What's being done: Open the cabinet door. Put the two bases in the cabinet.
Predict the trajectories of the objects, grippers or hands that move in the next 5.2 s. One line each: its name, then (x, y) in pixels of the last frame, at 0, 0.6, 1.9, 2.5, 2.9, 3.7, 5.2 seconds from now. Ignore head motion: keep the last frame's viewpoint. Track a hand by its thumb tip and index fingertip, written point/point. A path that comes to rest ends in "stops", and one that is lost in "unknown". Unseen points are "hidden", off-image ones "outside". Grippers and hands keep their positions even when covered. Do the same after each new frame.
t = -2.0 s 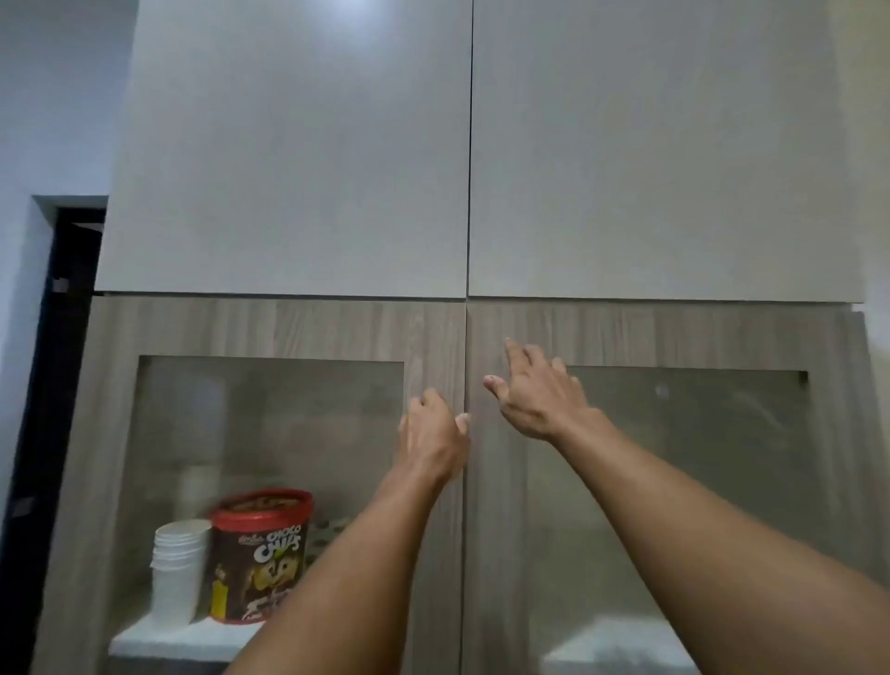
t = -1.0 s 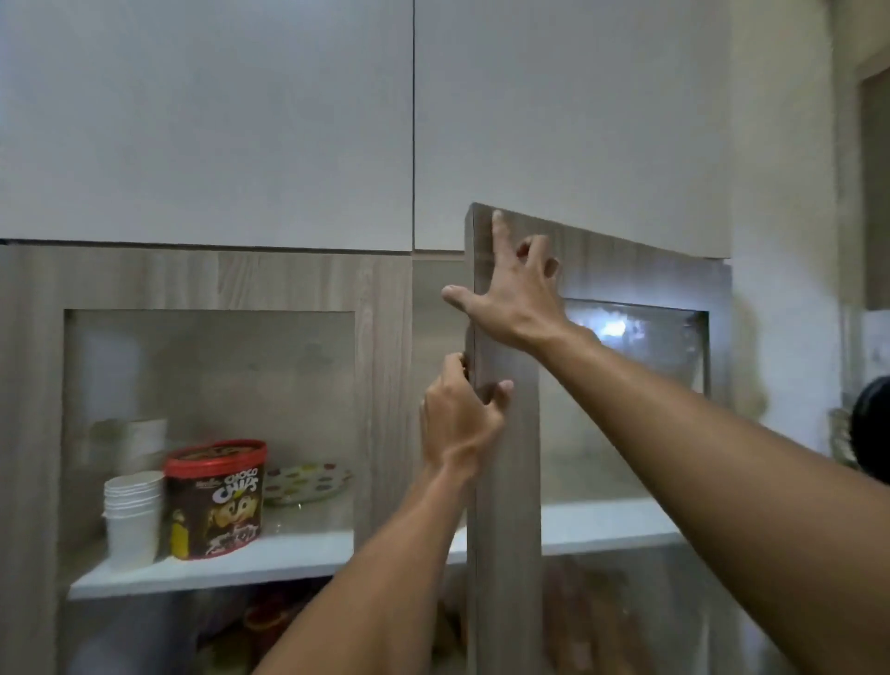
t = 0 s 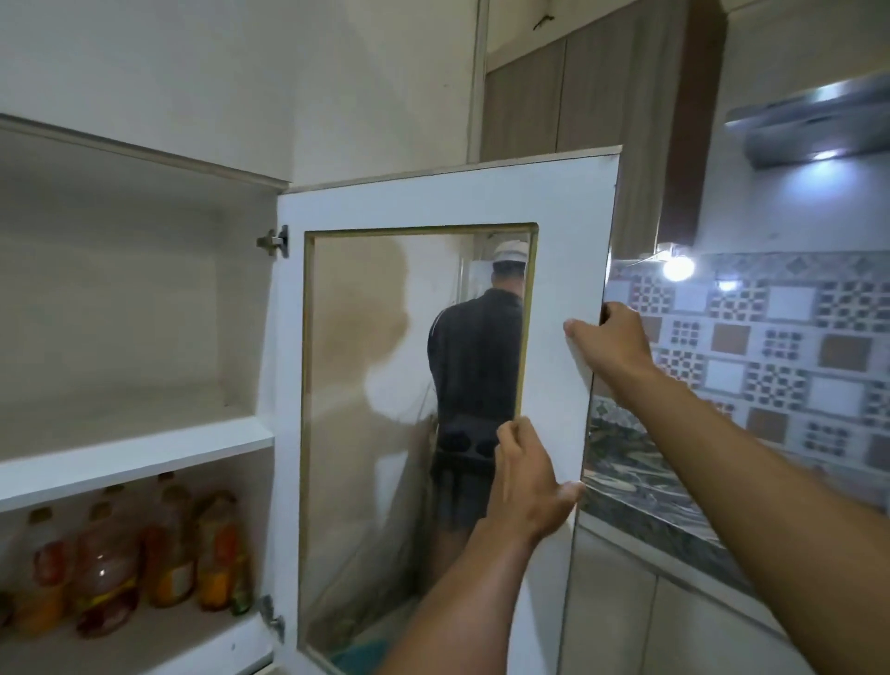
glass-paneled cabinet door: (431, 445) (291, 478) stops
round black kettle base: hidden hidden hidden hidden hidden outside (28, 418)
round black kettle base: hidden hidden hidden hidden outside outside (131, 406)
left hand: (588, 483)/(535, 423) (401, 468)/(376, 427) unknown
right hand: (566, 317)/(580, 314) (433, 329)/(440, 299) unknown

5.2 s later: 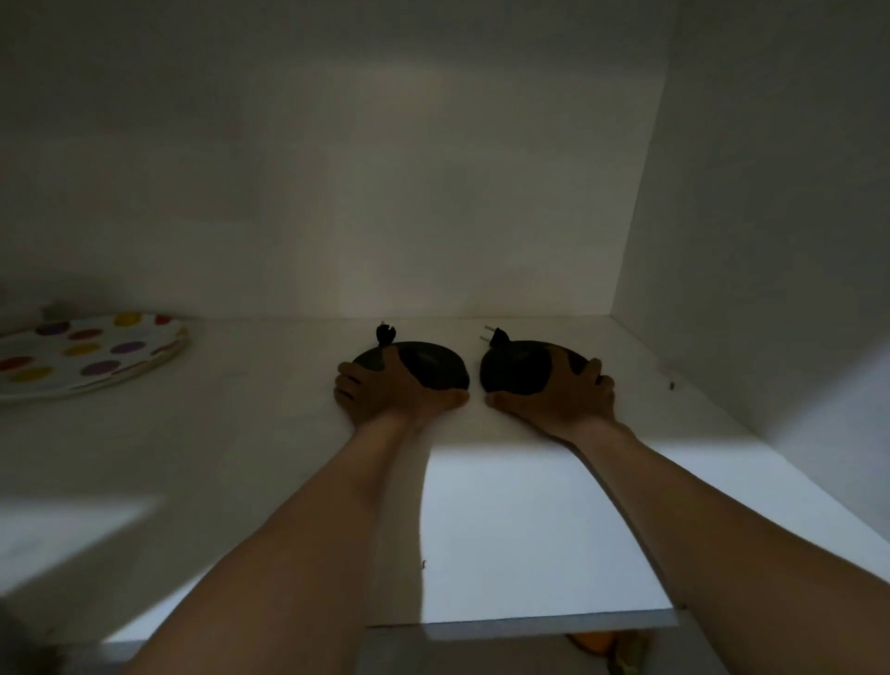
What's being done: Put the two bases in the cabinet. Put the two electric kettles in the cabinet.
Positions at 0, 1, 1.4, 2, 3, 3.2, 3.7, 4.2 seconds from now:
round black kettle base: (414, 367) (421, 403) stops
round black kettle base: (533, 367) (548, 401) stops
steel electric kettle: hidden hidden hidden hidden hidden hidden (373, 388) (405, 292)
steel electric kettle: hidden hidden hidden hidden hidden hidden (674, 388) (558, 292)

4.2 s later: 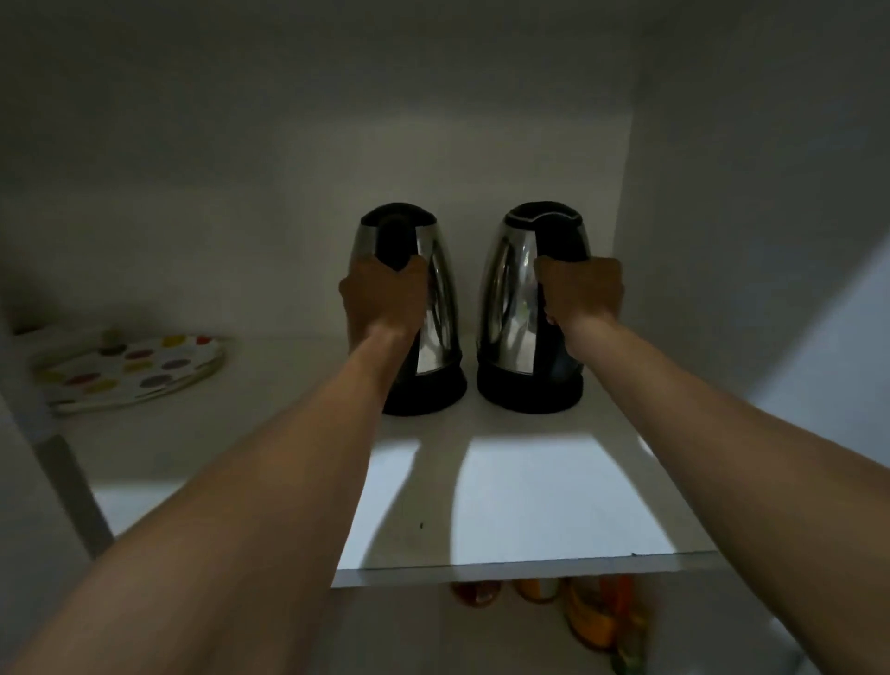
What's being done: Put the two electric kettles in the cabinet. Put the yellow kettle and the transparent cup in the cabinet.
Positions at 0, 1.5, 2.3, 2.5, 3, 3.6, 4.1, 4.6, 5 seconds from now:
round black kettle base: (421, 399) (442, 410) (445, 378) (453, 363) (469, 361) (464, 368) stops
round black kettle base: (530, 397) (531, 412) (536, 383) (539, 367) (537, 358) (544, 356) stops
steel electric kettle: (406, 306) (403, 316) (438, 298) (445, 288) (457, 289) stops
steel electric kettle: (534, 303) (543, 320) (551, 302) (549, 291) stops
left hand: (408, 257)/(403, 284) (429, 384)/(403, 374) (472, 349)/(445, 336) (479, 339)/(454, 332) (488, 335)/(456, 334) (451, 378)/(419, 355) outside unknown
right hand: (532, 259)/(543, 273) (538, 350)/(554, 349) (537, 358)/(570, 348) (537, 347)/(564, 339) (535, 340)/(564, 329) (543, 367)/(560, 344) (32, 546)/(129, 391) unknown

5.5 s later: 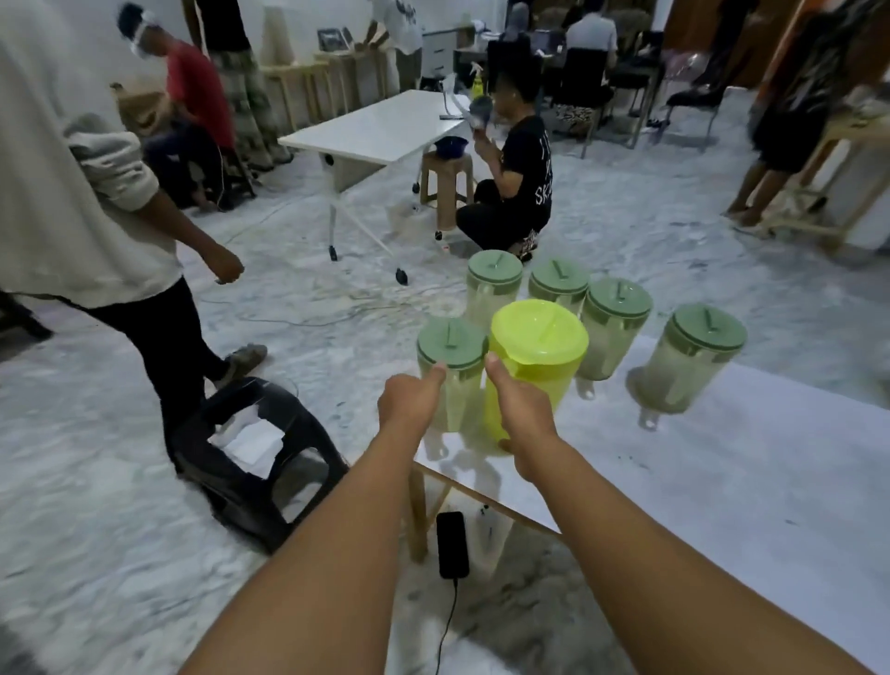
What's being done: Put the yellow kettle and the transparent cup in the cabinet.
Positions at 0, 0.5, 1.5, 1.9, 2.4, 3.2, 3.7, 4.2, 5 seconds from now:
left hand: (441, 360)/(421, 394) (463, 362)/(467, 392) unknown
right hand: (487, 354)/(484, 391) (521, 364)/(504, 389) unknown

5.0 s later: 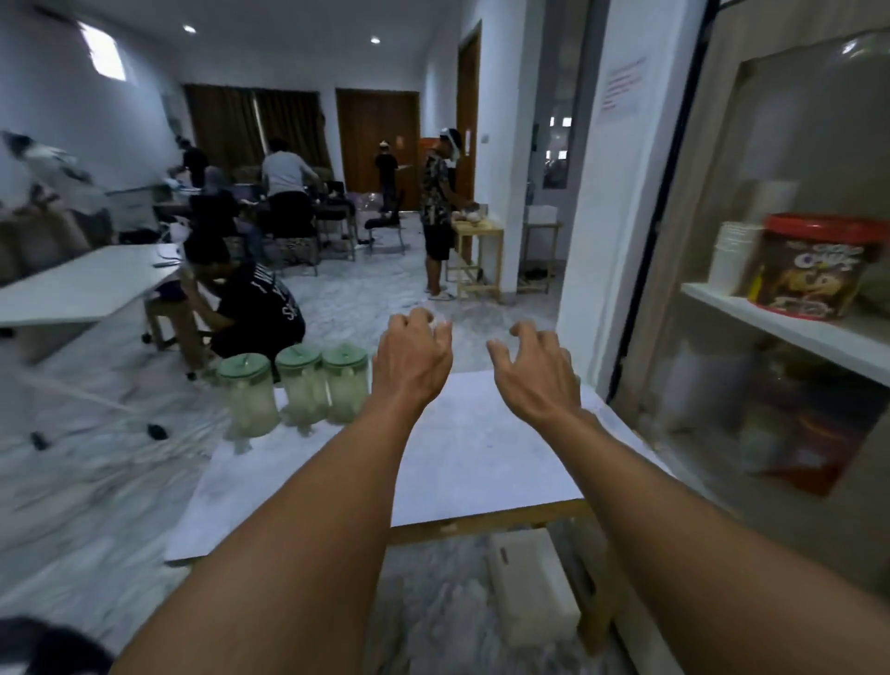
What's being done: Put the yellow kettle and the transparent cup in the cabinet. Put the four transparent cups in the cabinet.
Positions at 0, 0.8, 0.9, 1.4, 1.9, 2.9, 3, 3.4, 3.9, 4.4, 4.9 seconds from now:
clear cup with green lid: (248, 394) (248, 394) (248, 394) (230, 382) (233, 323) outside outside outside outside outside outside
clear cup with green lid: (302, 383) (302, 383) (302, 383) (287, 370) (328, 319) outside outside outside outside outside outside
left hand: (443, 318)/(429, 318) (237, 387)/(213, 391) (244, 390)/(214, 391) (234, 379)/(224, 391) (226, 299)/(225, 313) outside outside outside outside outside outside
right hand: (493, 336)/(510, 331) (289, 377)/(312, 376) (288, 383)/(314, 381) (282, 372)/(288, 377) (313, 307)/(312, 311) unknown

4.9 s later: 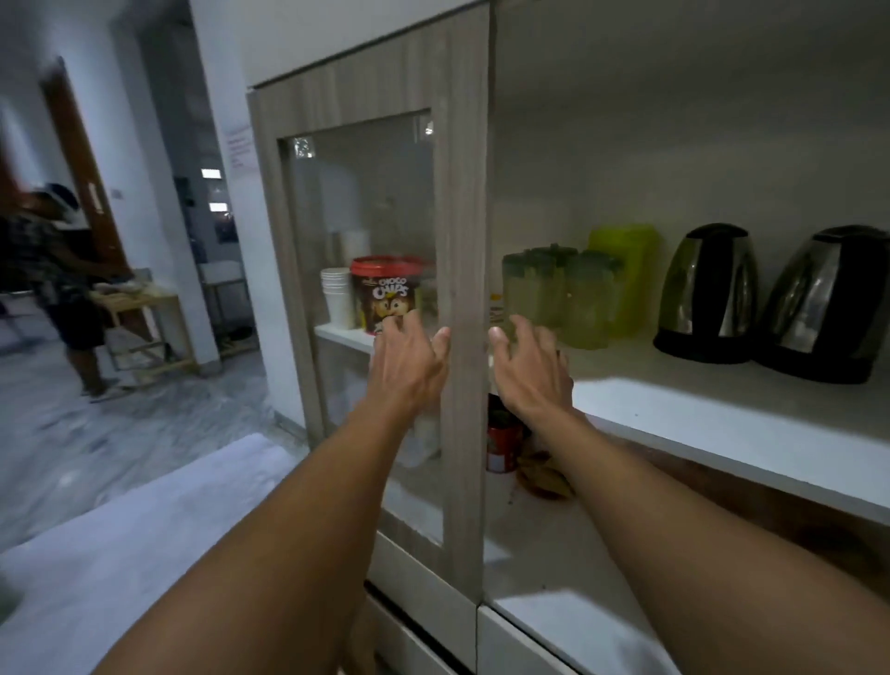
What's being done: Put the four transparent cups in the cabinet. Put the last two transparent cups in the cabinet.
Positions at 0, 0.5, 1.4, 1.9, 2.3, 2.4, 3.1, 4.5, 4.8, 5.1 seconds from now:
clear cup with green lid: outside outside outside outside outside outside (510, 352) (653, 309) stops
clear cup with green lid: outside outside outside outside outside outside (680, 396) (758, 318) stops
left hand: (443, 323)/(421, 319) outside outside outside outside outside (486, 276)/(530, 319) (652, 298)/(624, 326) (719, 342)/(676, 350) (762, 373)/(715, 366)
right hand: (497, 325)/(514, 313) outside outside outside outside outside (797, 312)/(699, 371) (806, 309)/(827, 350) (871, 352)/(873, 398) outside

